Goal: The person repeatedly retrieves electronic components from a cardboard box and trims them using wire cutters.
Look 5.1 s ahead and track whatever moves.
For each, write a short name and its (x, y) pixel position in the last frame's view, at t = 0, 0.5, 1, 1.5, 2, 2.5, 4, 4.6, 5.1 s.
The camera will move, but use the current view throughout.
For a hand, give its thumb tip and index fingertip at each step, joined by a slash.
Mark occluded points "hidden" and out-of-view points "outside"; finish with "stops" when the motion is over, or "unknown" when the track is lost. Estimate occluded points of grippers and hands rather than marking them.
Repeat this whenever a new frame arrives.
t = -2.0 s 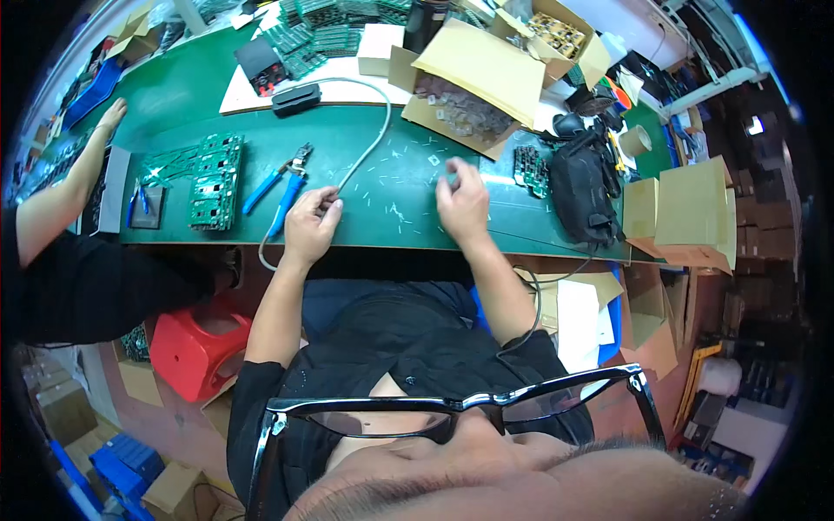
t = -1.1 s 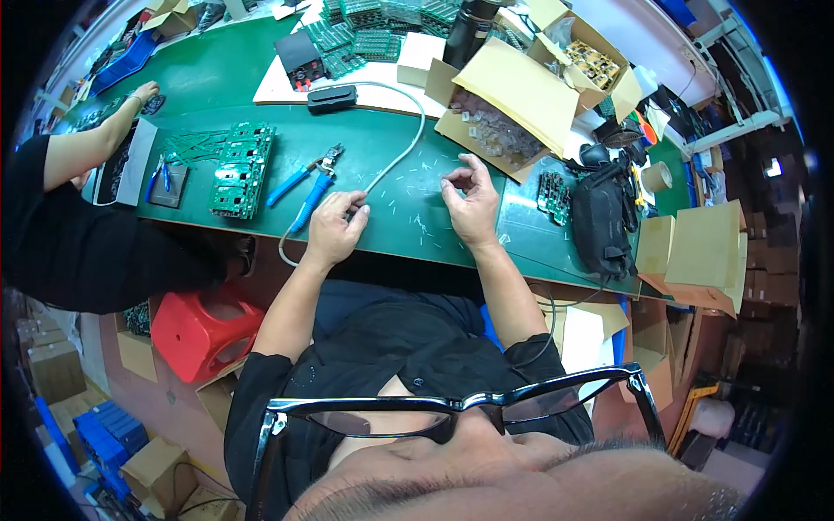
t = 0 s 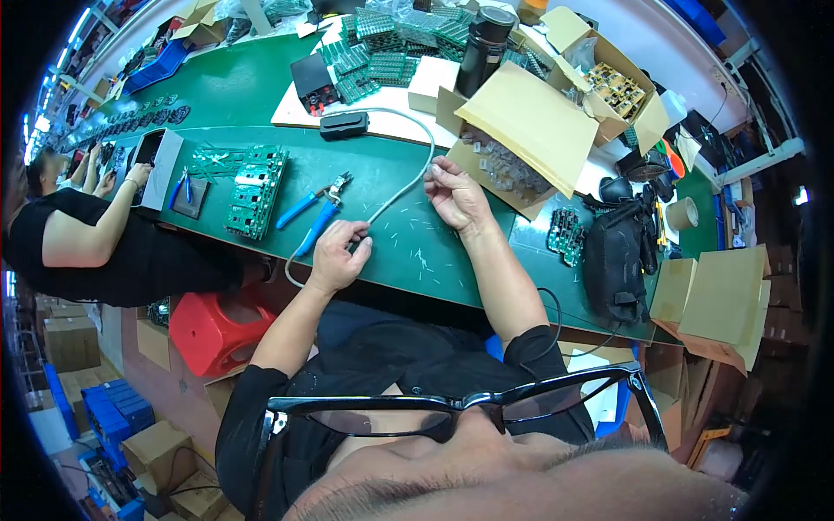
small clear plastic component: (430, 172) (425, 172) (408, 194) (403, 199) (401, 201) (401, 196) (410, 190) (405, 191) (400, 188)
left hand: (369, 241)/(367, 229) (368, 241)/(366, 229) (372, 210)/(377, 206) (393, 192)/(399, 194) (393, 195)/(398, 196) (303, 126)/(293, 110) (308, 190)/(302, 183) (321, 220)/(312, 212) (320, 217)/(309, 209)
right hand: (435, 168)/(436, 161) (431, 173)/(432, 165) (413, 191)/(413, 184) (413, 196)/(409, 189) (411, 197)/(407, 192) (408, 192)/(407, 187) (416, 188)/(416, 183) (409, 190)/(410, 184) (404, 188)/(405, 181)

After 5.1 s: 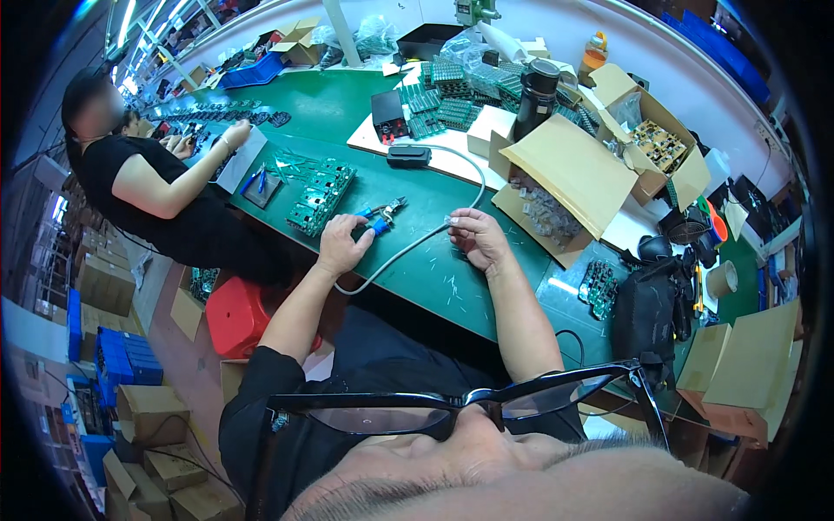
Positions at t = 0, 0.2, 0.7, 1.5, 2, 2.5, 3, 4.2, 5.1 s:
blue-handled wire cutters: (377, 220) (377, 220) (377, 220) (377, 220) (377, 220) (393, 216) (414, 234) (414, 241) (415, 242)
left hand: (372, 232)/(364, 224) (372, 210)/(364, 206) (391, 130)/(383, 109) (394, 169)/(381, 141) (379, 246)/(358, 208) (384, 243)/(381, 226) (400, 254)/(398, 221) (401, 262)/(398, 226) (400, 263)/(400, 230)

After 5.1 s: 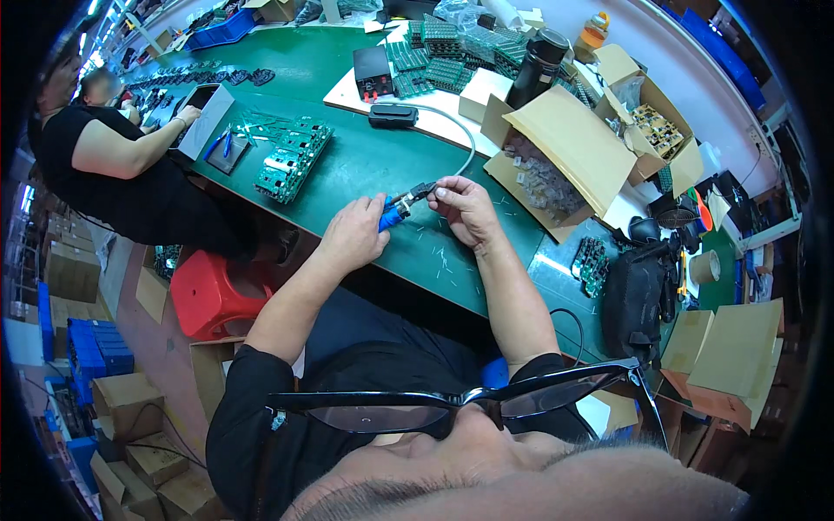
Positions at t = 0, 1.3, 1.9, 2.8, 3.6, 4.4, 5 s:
blue-handled wire cutters: (399, 208) (380, 185) (372, 178) (375, 177) (375, 177) (367, 178) (366, 177)
small clear plastic component: (434, 189) (443, 179) (446, 179) (423, 163) stops
left hand: (381, 231)/(381, 195) (379, 215)/(375, 208) (370, 195)/(348, 161) stops
right hand: (439, 190)/(439, 183) (448, 177)/(448, 172) (448, 177)/(451, 173) (523, 177)/(528, 168) (538, 179)/(535, 163) (442, 180)/(440, 175) (436, 182)/(441, 161)

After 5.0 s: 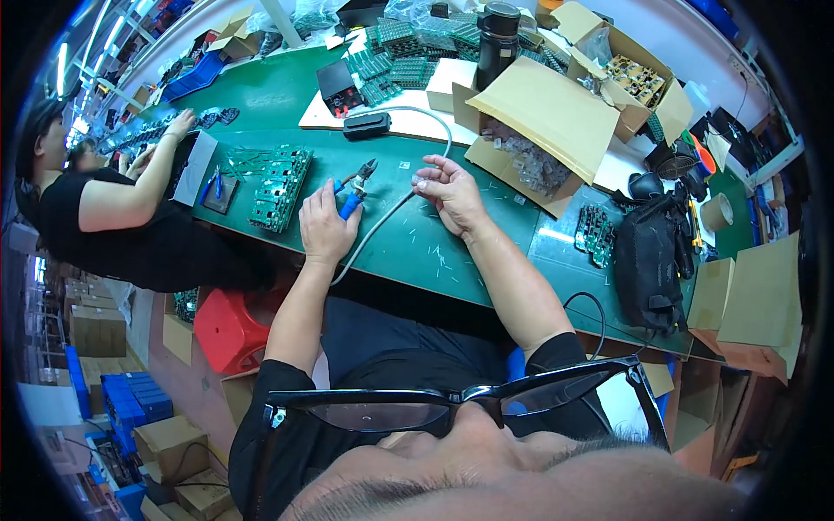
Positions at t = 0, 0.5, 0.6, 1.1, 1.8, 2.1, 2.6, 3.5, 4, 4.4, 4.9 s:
blue-handled wire cutters: (353, 191) (352, 190) (353, 189) (352, 194) (390, 207) (391, 206) (390, 207) (391, 209) (382, 200) (393, 204) (396, 205)
right hand: (420, 182)/(422, 160) (417, 187)/(416, 183) (418, 186)/(418, 182) (422, 176)/(425, 170) (423, 176)/(421, 172) (425, 176)/(422, 171) (425, 177)/(424, 171) stops

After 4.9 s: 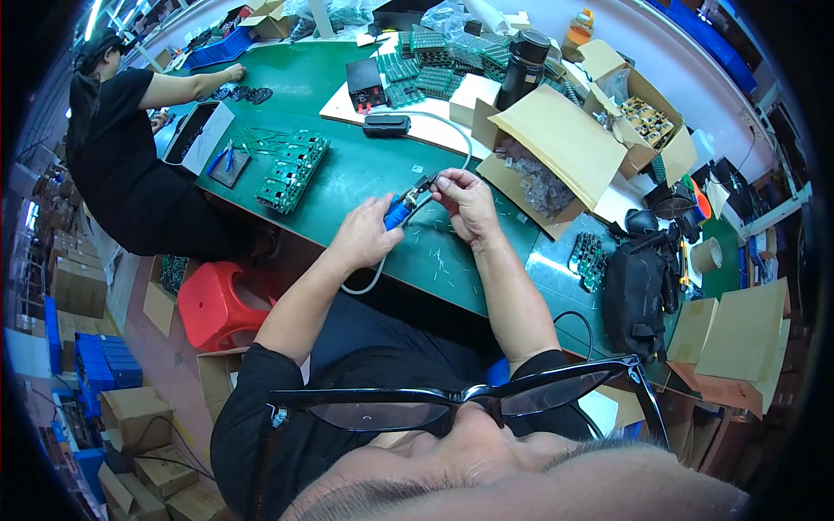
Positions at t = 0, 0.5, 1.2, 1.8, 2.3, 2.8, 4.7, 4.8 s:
blue-handled wire cutters: (404, 204) (403, 205) (403, 207) (404, 204) (403, 204) (352, 182) stops
left hand: (396, 229)/(389, 196) (393, 226)/(389, 197) (394, 229)/(387, 195) (394, 226)/(389, 193) (395, 219)/(394, 200) (348, 195)/(381, 182) stops

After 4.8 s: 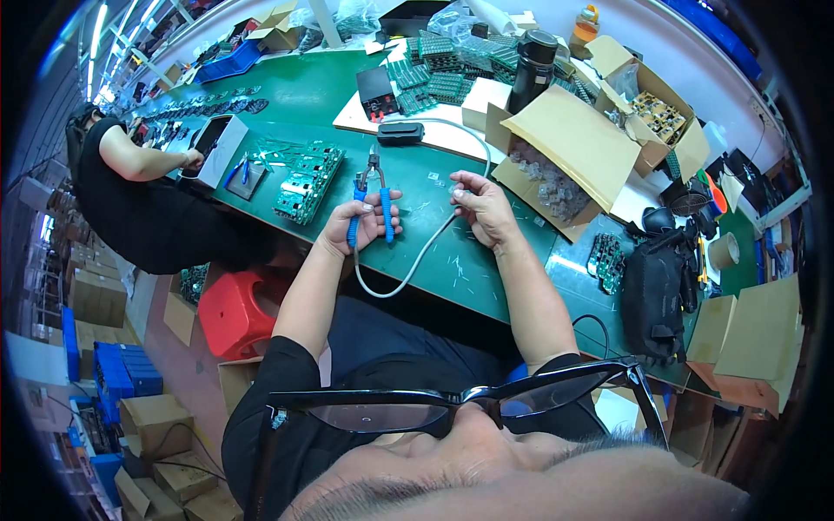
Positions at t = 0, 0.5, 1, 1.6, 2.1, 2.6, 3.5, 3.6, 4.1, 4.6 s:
blue-handled wire cutters: (373, 189) (405, 195) (417, 207) (422, 210) (424, 212) (424, 214) (421, 215) (421, 213) (423, 211) (409, 203)
left hand: (366, 207)/(399, 194) (406, 223)/(415, 206) (416, 235)/(414, 226) (415, 234)/(415, 204) (416, 235)/(413, 205) (413, 233)/(409, 203) (410, 234)/(408, 212) (411, 234)/(408, 214) (414, 231)/(411, 214) (409, 230)/(405, 219)
right hand: (453, 193)/(451, 177) (460, 185)/(460, 177) (462, 188)/(463, 174) (465, 186)/(470, 164) (461, 189)/(468, 167) stops

